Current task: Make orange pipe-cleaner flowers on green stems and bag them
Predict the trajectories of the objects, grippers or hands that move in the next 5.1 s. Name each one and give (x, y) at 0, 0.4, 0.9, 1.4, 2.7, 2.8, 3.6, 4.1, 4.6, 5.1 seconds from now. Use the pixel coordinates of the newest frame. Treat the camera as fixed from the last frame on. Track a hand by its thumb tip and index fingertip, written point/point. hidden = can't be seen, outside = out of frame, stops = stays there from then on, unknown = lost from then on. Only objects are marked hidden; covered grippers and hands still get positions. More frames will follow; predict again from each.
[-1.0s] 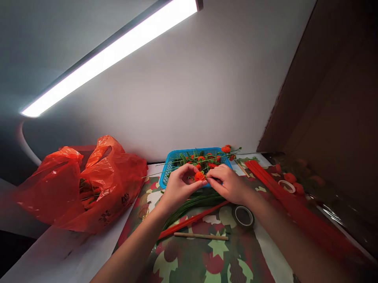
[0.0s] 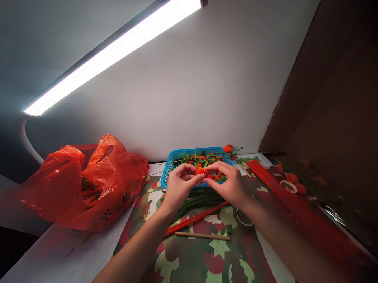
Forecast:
orange pipe-cleaner flower with green stem: (202, 172) (202, 170) (206, 172) (207, 175) (207, 181) (207, 180) (219, 257) (213, 221) (214, 222) (212, 219)
left hand: (207, 175)/(196, 172) (205, 176)/(199, 175) (205, 174)/(203, 169) (207, 175)/(204, 172) (208, 177)/(208, 176) (208, 178)/(209, 176) (223, 255)/(217, 249) (215, 223)/(212, 220) (213, 220)/(210, 219) (213, 220)/(209, 219)
right hand: (205, 177)/(205, 171) (206, 174)/(205, 171) (213, 176)/(209, 178) (209, 174)/(206, 175) (211, 174)/(213, 182) (211, 174)/(214, 182) (243, 233)/(243, 229) (244, 233)/(243, 239) (244, 228)/(239, 224) (250, 200)/(251, 204)

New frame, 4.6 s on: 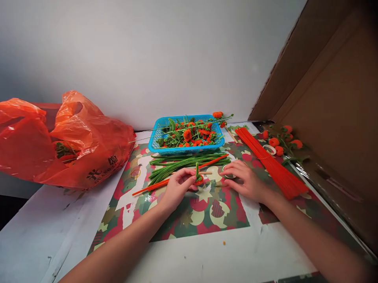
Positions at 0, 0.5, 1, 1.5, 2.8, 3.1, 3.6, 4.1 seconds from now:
orange pipe-cleaner flower with green stem: (198, 178) (197, 176) (202, 178) (210, 182) (211, 188) stops
roll of green floral tape: hidden (229, 173) hidden hidden (219, 173) stops
left hand: (198, 176)/(195, 176) (197, 176)/(194, 176) (203, 177)/(201, 177) (208, 182)/(210, 179) (211, 188)/(210, 191) (215, 189)/(210, 194) (216, 188)/(208, 185) (215, 185)/(204, 182)
right hand: (224, 181)/(220, 179) (232, 161)/(232, 164) (219, 184)/(219, 186) (213, 182)/(215, 186) (213, 185)/(216, 188) (214, 187)/(217, 192) (215, 185)/(212, 190) (215, 184)/(211, 188)

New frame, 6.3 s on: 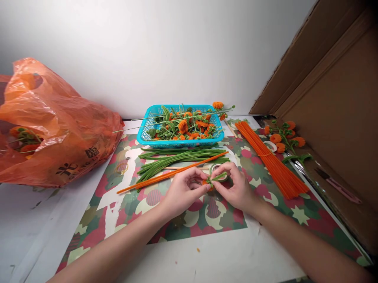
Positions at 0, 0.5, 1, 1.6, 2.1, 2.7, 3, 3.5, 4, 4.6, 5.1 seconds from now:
orange pipe-cleaner flower with green stem: (210, 182) (210, 182) (209, 184) (207, 185) (207, 196) (210, 182) (211, 181) (212, 178) (212, 180) (211, 182) (212, 179)
left hand: (212, 187)/(207, 181) (211, 186)/(208, 179) (207, 186)/(206, 186) (205, 188)/(206, 187) (210, 194)/(206, 189) (213, 189)/(211, 178) (212, 181)/(211, 190) (213, 185)/(211, 181) (212, 185)/(212, 179) (208, 177)/(210, 190) (212, 184)/(211, 179)
right hand: (215, 182)/(217, 176) (216, 181)/(218, 174) (213, 184)/(212, 172) (213, 186)/(212, 173) (213, 192)/(208, 174) (216, 181)/(220, 167) (215, 181)/(224, 165) (216, 179)/(227, 165) (216, 178)/(228, 164) (216, 179)/(227, 161) (217, 179)/(230, 164)

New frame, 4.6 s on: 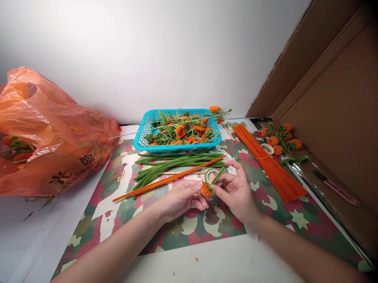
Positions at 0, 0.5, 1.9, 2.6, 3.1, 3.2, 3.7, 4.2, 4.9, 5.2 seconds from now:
left hand: (205, 183)/(208, 195) (210, 190)/(209, 184) (211, 190)/(211, 183) (212, 186)/(212, 182) (213, 193)/(207, 186) (211, 191)/(208, 185) (209, 190)/(210, 188) stops
right hand: (213, 185)/(224, 165) (214, 184)/(227, 169) (212, 182)/(225, 170) (216, 189)/(218, 179) (218, 188)/(214, 173) (217, 189)/(214, 171) (217, 187)/(215, 165) (214, 185)/(215, 190) stops

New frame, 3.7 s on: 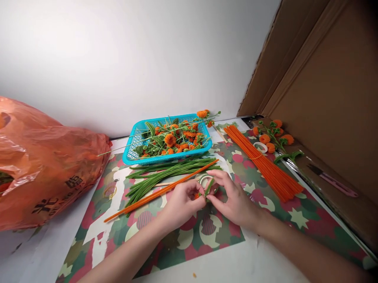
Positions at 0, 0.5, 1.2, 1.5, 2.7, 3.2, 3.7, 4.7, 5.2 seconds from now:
orange pipe-cleaner flower with green stem: (204, 195) (205, 197) (204, 198) (204, 193) (207, 194) (208, 201) (209, 191) stops
left hand: (204, 199)/(205, 197) (205, 198)/(204, 198) (206, 199)/(203, 199) (204, 196)/(204, 196) (207, 203)/(205, 203) (210, 197)/(208, 199) (207, 197)/(207, 197) (210, 192)/(208, 183) (206, 195)/(207, 194)
right hand: (211, 195)/(206, 172) (208, 193)/(209, 198) (208, 195)/(208, 197) (209, 192)/(208, 197) (207, 195)/(206, 199) (210, 195)/(210, 197) (210, 190)/(209, 194) stops

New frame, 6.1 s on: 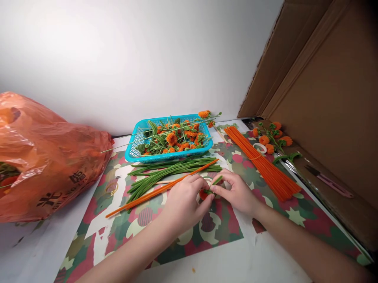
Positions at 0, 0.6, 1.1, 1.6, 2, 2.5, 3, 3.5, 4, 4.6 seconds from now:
orange pipe-cleaner flower with green stem: (210, 189) (211, 203) (211, 204) (211, 189) (209, 207) (211, 195) (208, 213) (210, 190) (205, 218) (203, 215)
left hand: (213, 196)/(210, 193) (215, 199)/(214, 206) (216, 198)/(214, 201) (207, 192)/(207, 196) (215, 199)/(212, 205) (214, 188)/(209, 187) (216, 208)/(211, 210) (214, 190)/(209, 194) (214, 213)/(211, 220) (212, 209)/(209, 216)
right hand: (211, 185)/(210, 188) (213, 196)/(212, 196) (213, 194)/(214, 195) (210, 191)/(207, 188) (210, 194)/(211, 197) (212, 184)/(216, 192) (209, 194)/(213, 202) (211, 185)/(214, 192) (210, 195)/(211, 205) (208, 198)/(210, 203)

